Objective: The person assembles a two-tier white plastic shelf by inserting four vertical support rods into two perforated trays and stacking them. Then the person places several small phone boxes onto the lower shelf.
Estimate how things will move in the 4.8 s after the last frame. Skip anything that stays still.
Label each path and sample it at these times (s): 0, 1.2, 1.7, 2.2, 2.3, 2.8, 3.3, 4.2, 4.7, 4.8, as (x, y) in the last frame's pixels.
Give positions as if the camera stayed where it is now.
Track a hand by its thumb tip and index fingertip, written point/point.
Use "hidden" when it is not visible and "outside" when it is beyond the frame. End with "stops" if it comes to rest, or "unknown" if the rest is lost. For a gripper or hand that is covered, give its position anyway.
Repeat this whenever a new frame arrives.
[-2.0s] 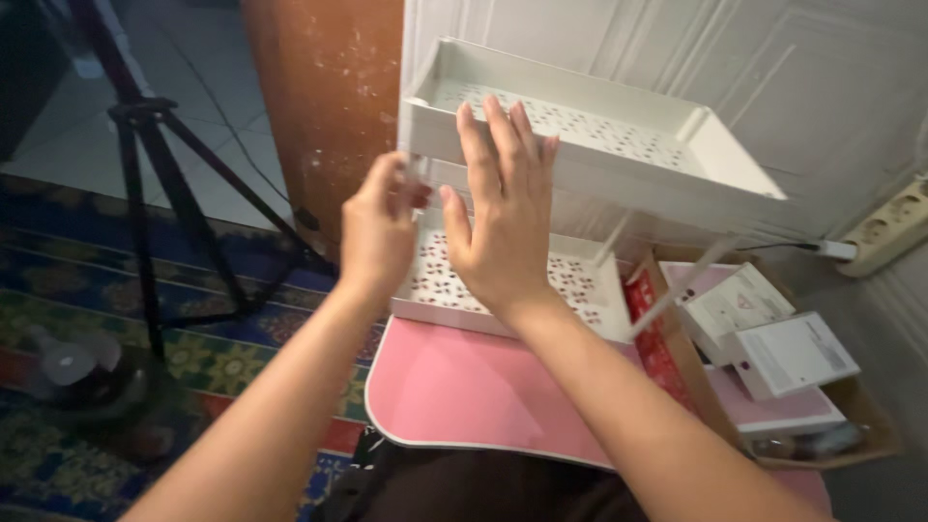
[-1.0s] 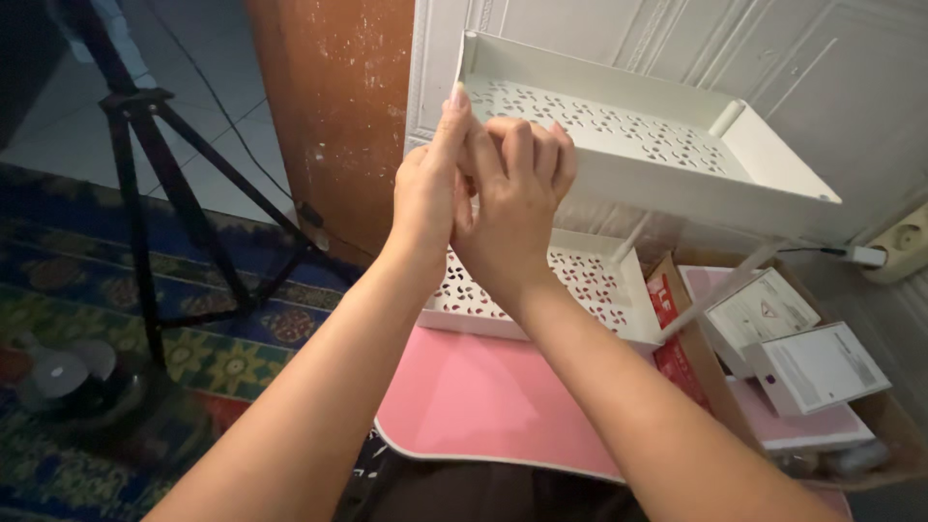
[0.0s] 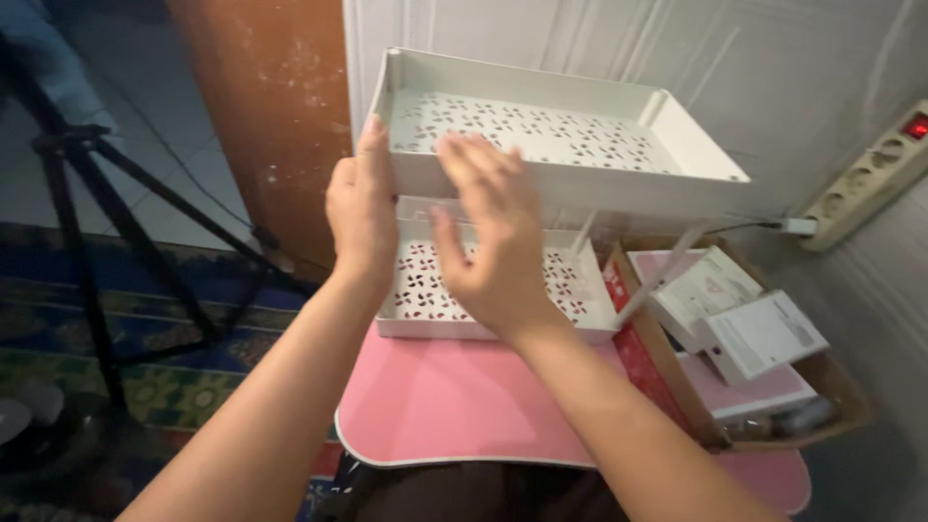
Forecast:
white two-tier plastic shelf: (539, 196) (523, 203) (528, 186) (517, 206) (514, 209) (519, 210) (521, 202) stops
left hand: (375, 128)/(391, 183) (355, 125)/(382, 153) (361, 106)/(389, 135) (399, 78)/(408, 98) (396, 85)/(400, 102) (394, 83)/(398, 95) (392, 82)/(408, 110) (384, 86)/(393, 103) (369, 102)/(397, 128) (366, 103)/(393, 129)
right hand: (445, 214)/(449, 149) (745, 183)/(705, 195) (741, 162)/(686, 173) (681, 124)/(644, 131) (683, 132)/(647, 136) (686, 125)/(648, 133) (706, 134)/(659, 145) (706, 139)/(667, 153) (744, 156)/(682, 183) (742, 170)/(687, 193)

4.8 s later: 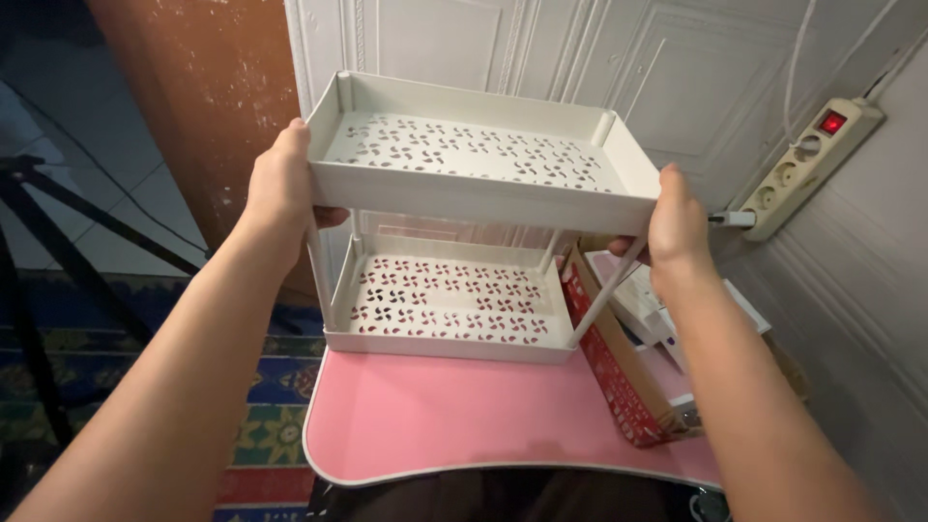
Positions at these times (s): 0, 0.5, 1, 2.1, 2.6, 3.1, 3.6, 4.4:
left hand: (297, 120)/(331, 144) (288, 129)/(321, 144) (305, 103)/(337, 129) (302, 199)/(349, 230) (306, 211)/(352, 235) (306, 206)/(343, 213) (311, 147)/(345, 175) (326, 101)/(357, 127)
right hand: (670, 167)/(625, 191) (673, 174)/(641, 191) (660, 127)/(602, 156) (703, 246)/(615, 249) (654, 221)/(607, 222) (641, 221)/(604, 247) (658, 163)/(616, 175) (637, 135)/(595, 155)

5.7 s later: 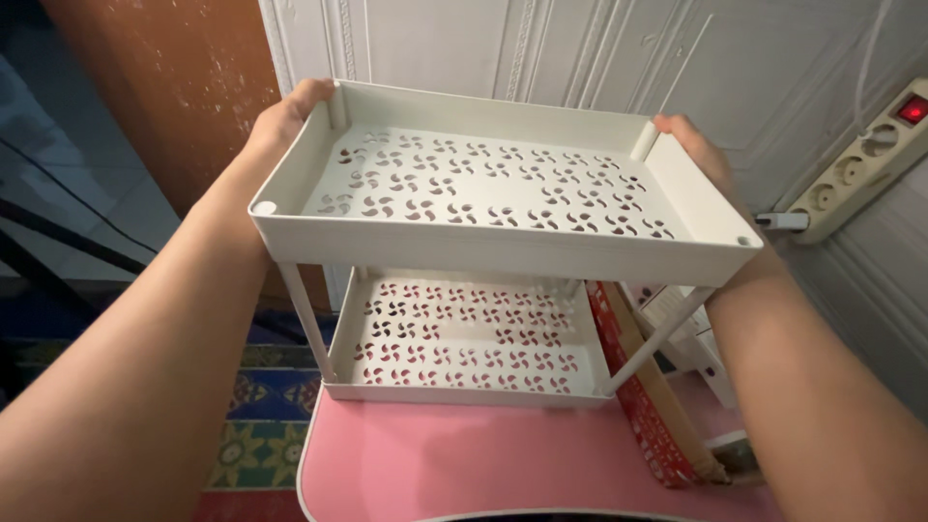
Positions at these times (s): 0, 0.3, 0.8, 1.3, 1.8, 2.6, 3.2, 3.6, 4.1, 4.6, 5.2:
left hand: (324, 83)/(349, 103) (331, 90)/(354, 116) (321, 77)/(354, 102) (321, 78)/(344, 100) (228, 103)/(311, 167) (251, 178)/(293, 202) (257, 168)/(302, 190) (253, 165)/(297, 175) (251, 163)/(309, 193) (258, 162)/(319, 184) (419, 243)/(253, 238)
right hand: (661, 118)/(634, 135) (661, 120)/(628, 138) (677, 150)/(627, 155) (687, 152)/(639, 156) (808, 168)/(666, 190) (763, 212)/(711, 236) (755, 202)/(688, 239) (762, 201)/(702, 222) (752, 198)/(683, 234) (758, 193)/(687, 228) (747, 250)/(697, 258)

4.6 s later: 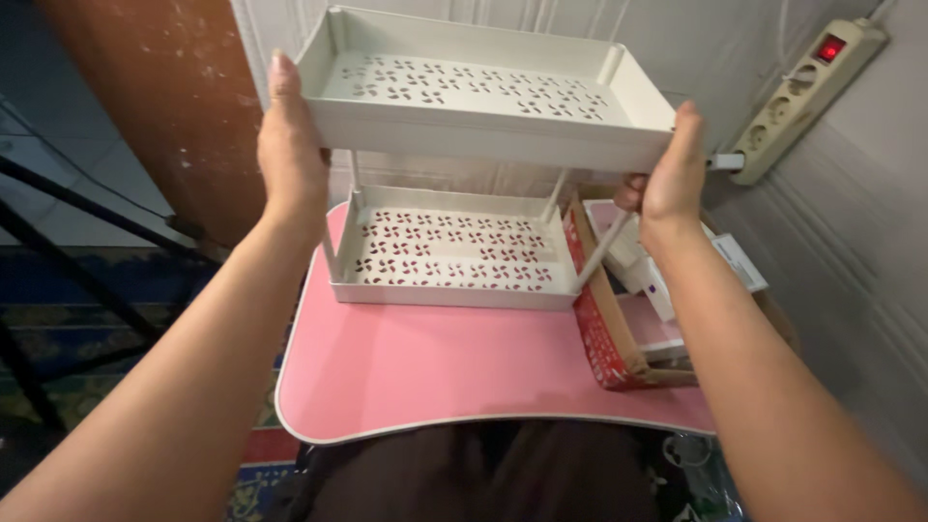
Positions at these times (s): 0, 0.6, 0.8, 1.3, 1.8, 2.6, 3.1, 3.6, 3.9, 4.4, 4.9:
purple iPhone box: (718, 273) (718, 273) (718, 273) (712, 269) (718, 252) (680, 263) (602, 257) (543, 238) (521, 241) (481, 233) (446, 226)
left hand: (280, 61)/(326, 95) (414, 139)/(278, 123) (517, 211)/(439, 161) (673, 286)/(618, 268) (673, 283)/(653, 241) (623, 269)/(605, 260) (536, 250)/(528, 253) (512, 260)/(503, 248) (490, 239)/(487, 255) (452, 225)/(454, 238) (427, 219)/(426, 231)
right hand: (693, 102)/(640, 139) (683, 150)/(647, 166) (725, 215)/(718, 215) (721, 277)/(747, 258) (787, 239)/(730, 247) (664, 265)/(643, 261) (580, 260)/(582, 249) (572, 232)/(537, 237) (554, 230)/(522, 251) (507, 234)/(504, 229) (471, 241)/(471, 245)

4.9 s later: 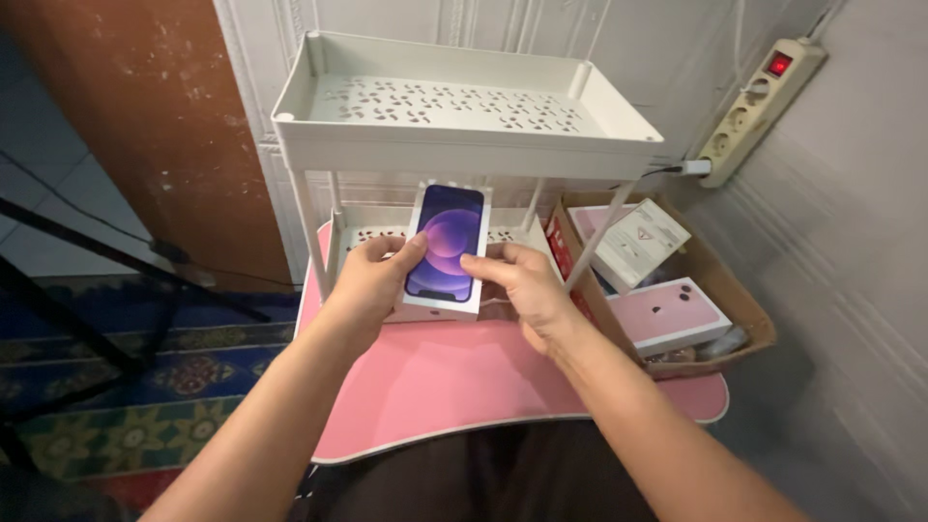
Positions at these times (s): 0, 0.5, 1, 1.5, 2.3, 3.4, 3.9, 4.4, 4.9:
purple iPhone box: (445, 246) (410, 289) (423, 239) (350, 253) (351, 257) (362, 263) stops
pink iPhone box: (663, 315) (663, 315) (663, 315) (663, 315) (663, 315) (647, 321) (682, 293) (633, 285) (557, 272)
left hand: (422, 239)/(419, 250) (389, 250)/(378, 267) (318, 265)/(301, 273) (322, 274)/(308, 266) (333, 279)/(310, 268) (637, 332)/(617, 303) (650, 332)/(619, 276) (645, 273)/(620, 273) (552, 262)/(540, 260)
right hand: (467, 259)/(465, 261) (444, 279)/(440, 256) (453, 244)/(445, 246) (361, 279)/(367, 266) (380, 284)/(398, 262) (668, 314)/(689, 294) (726, 264)/(728, 257) (694, 211)/(670, 217) (585, 237)/(579, 220)

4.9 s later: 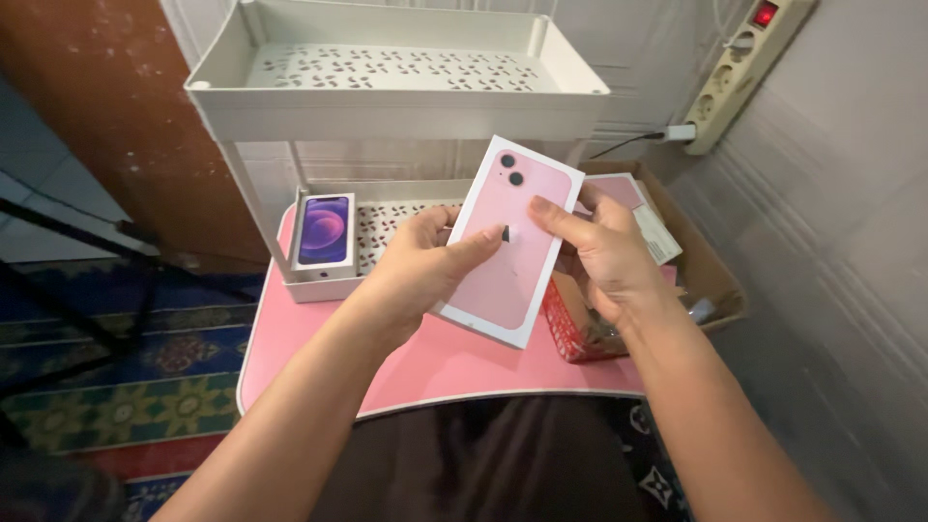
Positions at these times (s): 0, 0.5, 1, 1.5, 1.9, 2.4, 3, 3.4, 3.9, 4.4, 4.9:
pink iPhone box: (509, 239) (457, 233) (445, 244) (437, 255) (412, 256) (381, 220) (421, 221) (484, 226) stops
white box with red warning triangle: (651, 232) (651, 232) (651, 232) (651, 232) (651, 232) (651, 232) (651, 232) (651, 232) (651, 232) (618, 251) (622, 251)
left hand: (497, 227)/(493, 227) (417, 211)/(450, 227) (402, 222)/(431, 232) (398, 215)/(462, 227) (398, 239)/(418, 240) (298, 239)/(299, 249) (409, 251)/(386, 240) (482, 240)/(461, 238) (478, 265)/(468, 263) (588, 276)/(576, 249) (601, 298)/(571, 271)
right hand: (537, 201)/(536, 185) (481, 232)/(474, 230) (453, 245)/(458, 233) (423, 284)/(462, 238) (434, 253)/(446, 233) (408, 231)/(409, 234) (453, 240)/(449, 237) (493, 246)/(508, 227) (492, 275)/(491, 262) (645, 234)/(660, 222) (635, 245)/(647, 247)

